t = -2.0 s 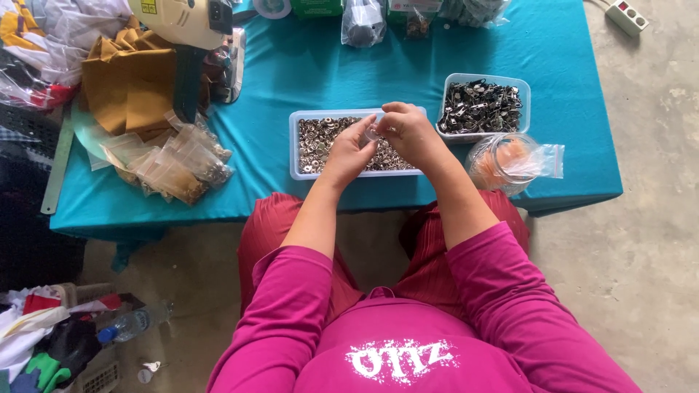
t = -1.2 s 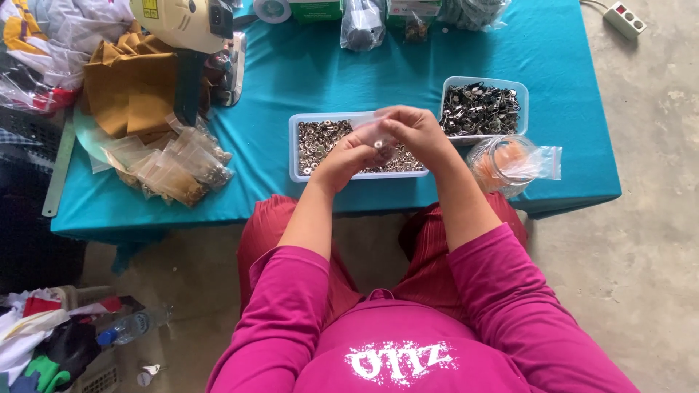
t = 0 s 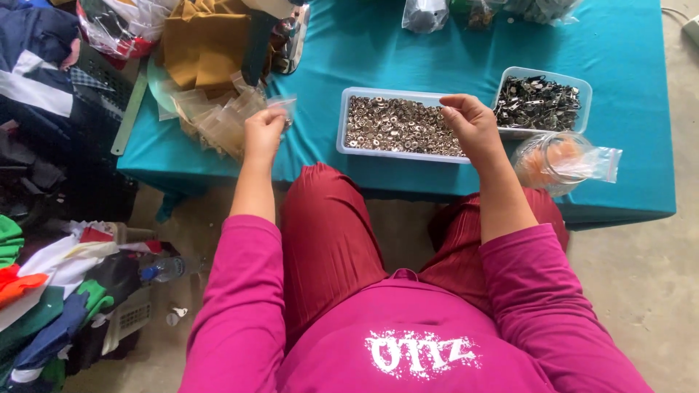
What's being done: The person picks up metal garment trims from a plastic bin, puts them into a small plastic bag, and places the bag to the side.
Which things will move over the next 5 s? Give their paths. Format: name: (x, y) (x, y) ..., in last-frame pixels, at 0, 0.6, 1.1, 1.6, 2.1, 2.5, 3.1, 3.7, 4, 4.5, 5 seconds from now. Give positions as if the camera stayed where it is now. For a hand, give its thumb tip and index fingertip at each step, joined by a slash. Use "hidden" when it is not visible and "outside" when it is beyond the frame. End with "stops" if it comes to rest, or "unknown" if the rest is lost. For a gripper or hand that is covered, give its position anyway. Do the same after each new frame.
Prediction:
small clear zip bag of metal trims: (281, 110) (280, 90) (268, 84) (274, 86) (280, 87) stops
small clear zip bag: (595, 165) (595, 165) (595, 165) (593, 159) (591, 170) (529, 131) (414, 118) (420, 143) (427, 141) (427, 142) (422, 171)
left hand: (288, 120)/(291, 113) (282, 97)/(285, 92) (264, 88)/(262, 91) (274, 101)/(253, 83) (391, 98)/(365, 74) (476, 163)/(485, 116) (420, 110)/(419, 115) (427, 134)/(429, 136) (433, 132)/(444, 131) (436, 114)/(443, 143) (441, 157)/(453, 147)
right hand: (444, 108)/(441, 97) (451, 112)/(448, 103) (444, 115)/(440, 107) (602, 128)/(602, 120) (603, 165)/(630, 164) (539, 113)/(537, 123) (461, 101)/(459, 92) (437, 131)/(437, 126) (437, 137)/(435, 132) (439, 144)/(432, 140) (441, 144)/(439, 170)

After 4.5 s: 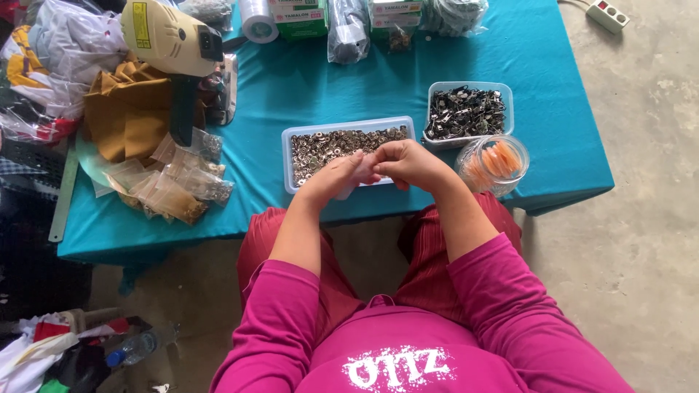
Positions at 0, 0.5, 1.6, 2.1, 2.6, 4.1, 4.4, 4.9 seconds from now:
small clear zip bag: (364, 171) (365, 200) (340, 150) (328, 140) (329, 136) (358, 148) stops
left hand: (364, 145)/(379, 169) (379, 183)/(390, 171) (341, 131)/(338, 115) (339, 130)/(324, 113) (348, 136)/(331, 118) (367, 160)/(360, 135) stops
right hand: (376, 171)/(368, 167) (376, 172)/(381, 196) (387, 137)/(379, 132) (356, 176)/(357, 148) (379, 158)/(370, 152) (381, 142)/(377, 126) stops

